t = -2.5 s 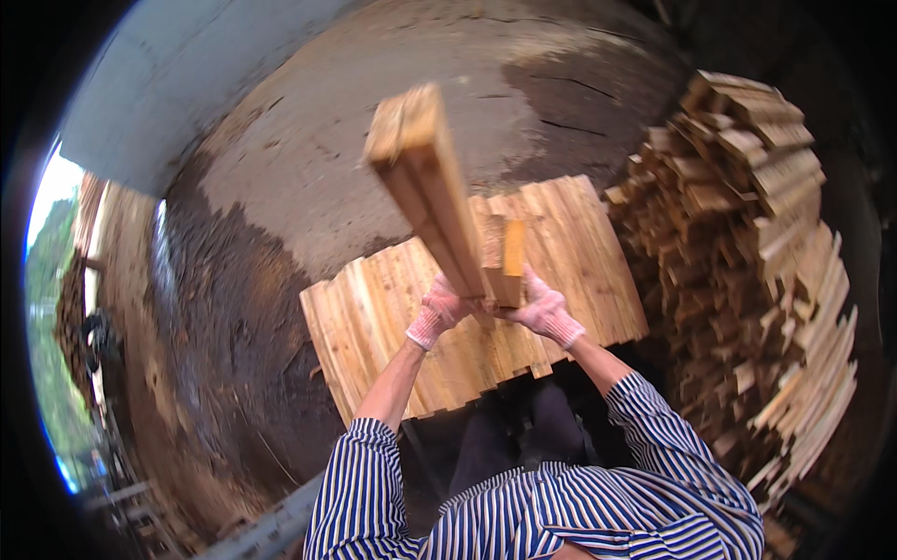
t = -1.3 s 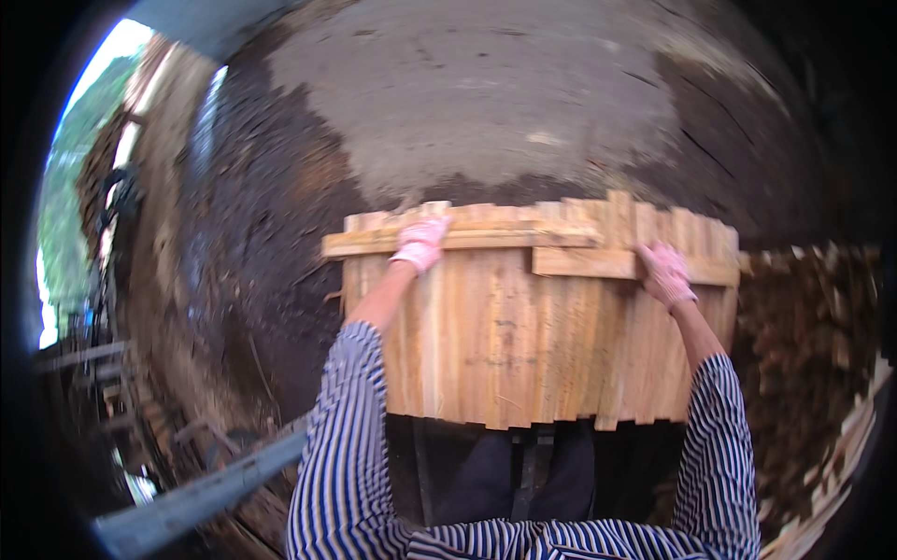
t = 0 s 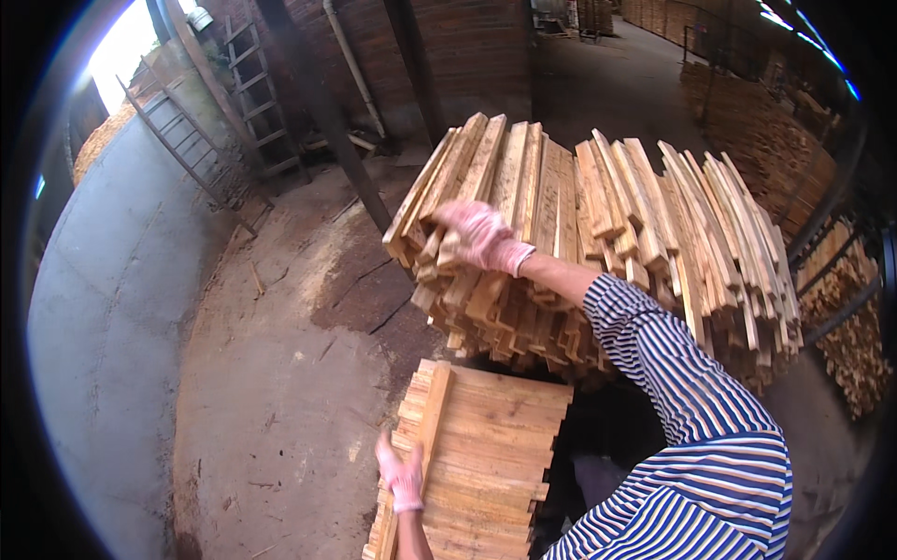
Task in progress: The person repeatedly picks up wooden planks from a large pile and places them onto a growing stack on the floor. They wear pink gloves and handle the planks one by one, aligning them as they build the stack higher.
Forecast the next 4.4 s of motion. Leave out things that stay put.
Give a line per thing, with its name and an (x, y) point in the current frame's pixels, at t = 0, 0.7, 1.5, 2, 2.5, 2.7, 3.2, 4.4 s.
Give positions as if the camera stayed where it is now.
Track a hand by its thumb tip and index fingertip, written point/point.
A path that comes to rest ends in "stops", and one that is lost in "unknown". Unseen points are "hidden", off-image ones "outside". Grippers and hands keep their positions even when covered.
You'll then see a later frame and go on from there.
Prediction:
slim wooden plank: (428, 189) (449, 159) (490, 160) (478, 168) (574, 336) (479, 459) (423, 541) outside
slim wooden plank: (528, 189) (528, 189) (542, 257) (568, 253) (525, 344) (476, 428) (449, 522) (530, 461)
left hand: (418, 447)/(386, 433) (421, 224)/(406, 208) (494, 206)/(465, 187) (460, 191)/(457, 196) (597, 452)/(574, 426) (506, 478)/(480, 443) (466, 533)/(451, 519) outside
right hand: (439, 246)/(437, 213) (460, 266)/(447, 248) (565, 262)/(537, 262) (572, 290)/(555, 289) (537, 428)/(509, 405) (510, 506)/(496, 469) (474, 541)/(445, 513) (534, 448)/(528, 450)

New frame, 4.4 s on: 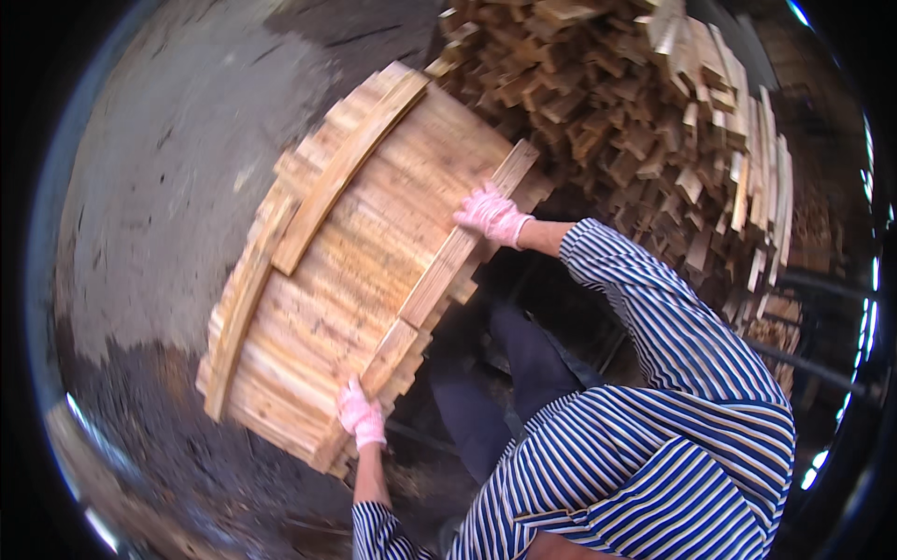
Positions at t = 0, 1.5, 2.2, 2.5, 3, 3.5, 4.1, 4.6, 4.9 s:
slim wooden plank: (367, 392) hidden hidden hidden hidden hidden (378, 372) stops
bundle of wooden planks: hidden (741, 170) (782, 175) (757, 151) (750, 176) (708, 202) (370, 100) (255, 206) (300, 357)
left hand: (376, 401)/(355, 377) (701, 222)/(692, 216) (768, 207)/(753, 200) (758, 168)/(736, 168) (752, 199)/(731, 199) (677, 296)/(662, 283) (403, 226)/(391, 188) (300, 275)/(285, 236) (282, 352)/(278, 351)
right hand: (474, 221)/(464, 220) (736, 195)/(766, 188) (796, 217)/(781, 196) (759, 176)/(759, 174) (742, 208)/(716, 196) (665, 241)/(665, 215) (410, 283)/(386, 165) (335, 278)/(303, 203) (280, 365)/(276, 297)

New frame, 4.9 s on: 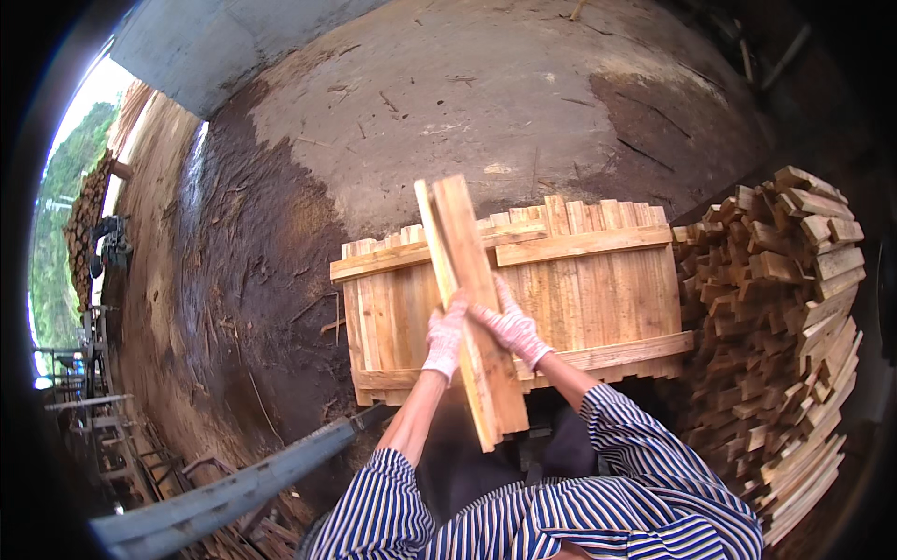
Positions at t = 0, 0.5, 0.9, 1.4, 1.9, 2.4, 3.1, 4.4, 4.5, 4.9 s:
bundle of wooden planks: (469, 315) (388, 314) (377, 317) (385, 322) (391, 324) (379, 322) (378, 321) hidden hidden hidden
left hand: (460, 300)/(450, 296) (384, 309)/(372, 306) (372, 327)/(357, 327) (363, 416)/(346, 393) (366, 389)/(363, 363) (367, 382)/(363, 362) (362, 377)/(356, 363) (565, 279)/(556, 255) (619, 278)/(611, 262) (778, 181)/(766, 199)
right hand: (469, 306)/(496, 271) (385, 364)/(407, 326) (582, 412)/(601, 398) (536, 379)/(524, 352) (526, 367)/(520, 354) (512, 372)/(508, 360) (563, 364)/(562, 355) (663, 434)/(702, 416) (700, 420)/(738, 405) (841, 272)/(852, 290)

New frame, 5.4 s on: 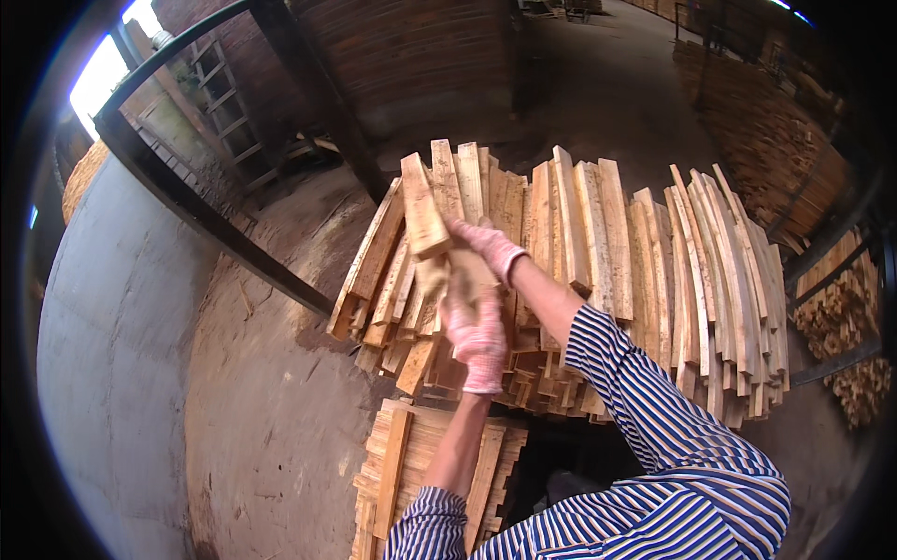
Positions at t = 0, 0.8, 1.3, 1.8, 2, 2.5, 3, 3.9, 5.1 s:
thick bundle of mixed wooden planks: (448, 238) (467, 221) (468, 293) (461, 362) (469, 348) (465, 407) (344, 477) (400, 505) (437, 483)
bundle of wide wooden planks: (498, 241) (498, 241) (498, 241) (498, 241) (498, 241) (498, 241) (498, 241) (498, 241) (487, 261)
left hand: (455, 304)/(453, 275) (472, 261)/(476, 260) (430, 292)/(439, 293) (424, 381)/(433, 380) (451, 406)/(460, 390) (471, 466)/(469, 450) (395, 549)/(381, 528) (401, 530)/(402, 520) (475, 289)/(479, 297)
right hand: (448, 219)/(443, 226) (459, 218)/(462, 216) (490, 293)/(484, 292) (503, 375)/(495, 357) (500, 387)/(508, 360) (510, 450)/(500, 417) (394, 529)/(363, 495) (370, 516)/(379, 494) (482, 338)/(464, 347)

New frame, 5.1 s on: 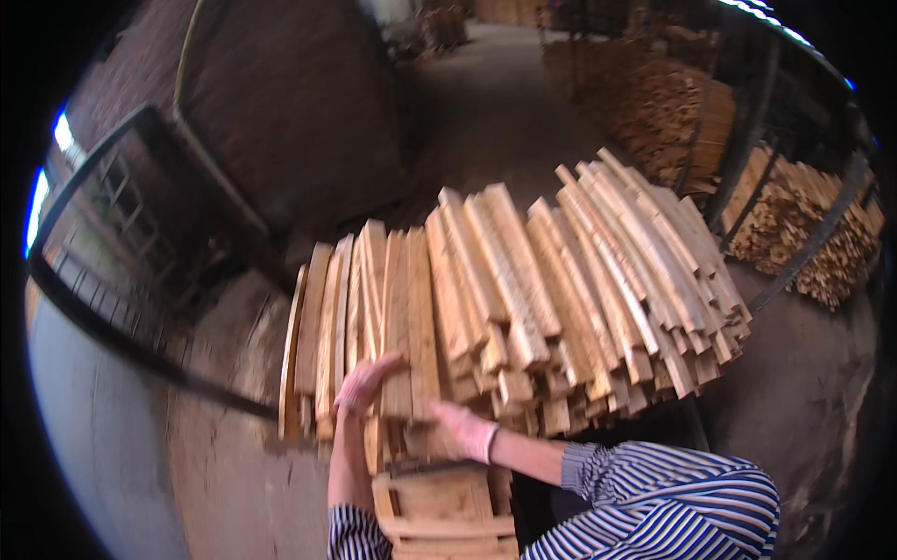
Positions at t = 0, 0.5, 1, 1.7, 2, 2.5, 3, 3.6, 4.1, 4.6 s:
bundle of wide wooden planks: (406, 325) (389, 319) (426, 418) outside outside outside outside outside outside outside
bundle of long wooden planks: hidden hidden hidden hidden hidden (343, 322) (343, 322) (333, 337) (373, 357) (356, 335)
left hand: (398, 358)/(406, 364) (365, 355)/(371, 348) (417, 487)/(419, 473) outside outside outside outside (293, 422)/(289, 424) (394, 470)/(353, 447) (323, 391)/(312, 388)
right hand: (424, 401)/(412, 413) (412, 388)/(389, 379) (445, 433)/(430, 432) outside outside outside outside/(435, 545) (357, 450)/(344, 415) (350, 407)/(368, 371) (352, 407)/(385, 378)

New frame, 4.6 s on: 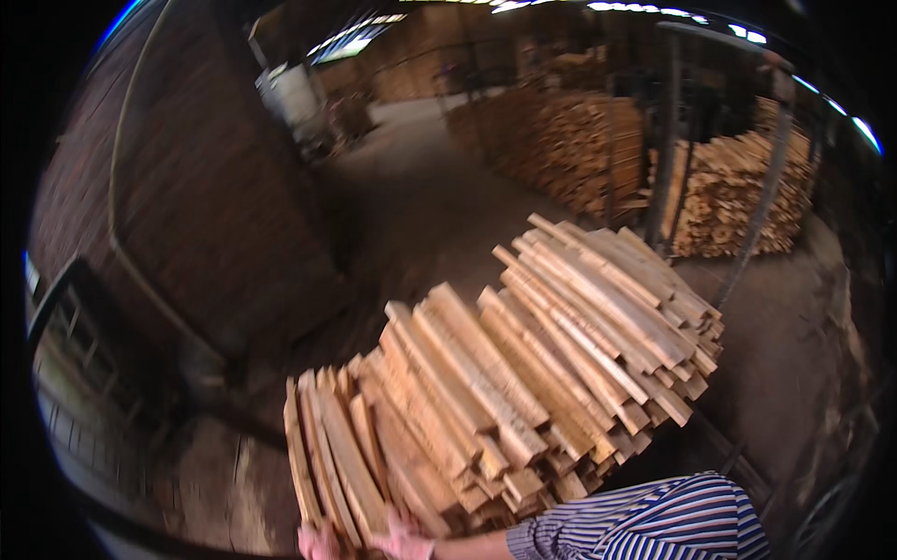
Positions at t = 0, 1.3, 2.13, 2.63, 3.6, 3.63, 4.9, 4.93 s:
bundle of long wooden planks: (343, 462) (338, 440) (445, 552) outside outside outside hidden hidden
left hand: (331, 527)/(318, 526) (353, 466)/(362, 464) outside outside outside outside unknown
right hand: (368, 540)/(389, 503) (372, 504)/(380, 508) outside outside outside outside outside outside

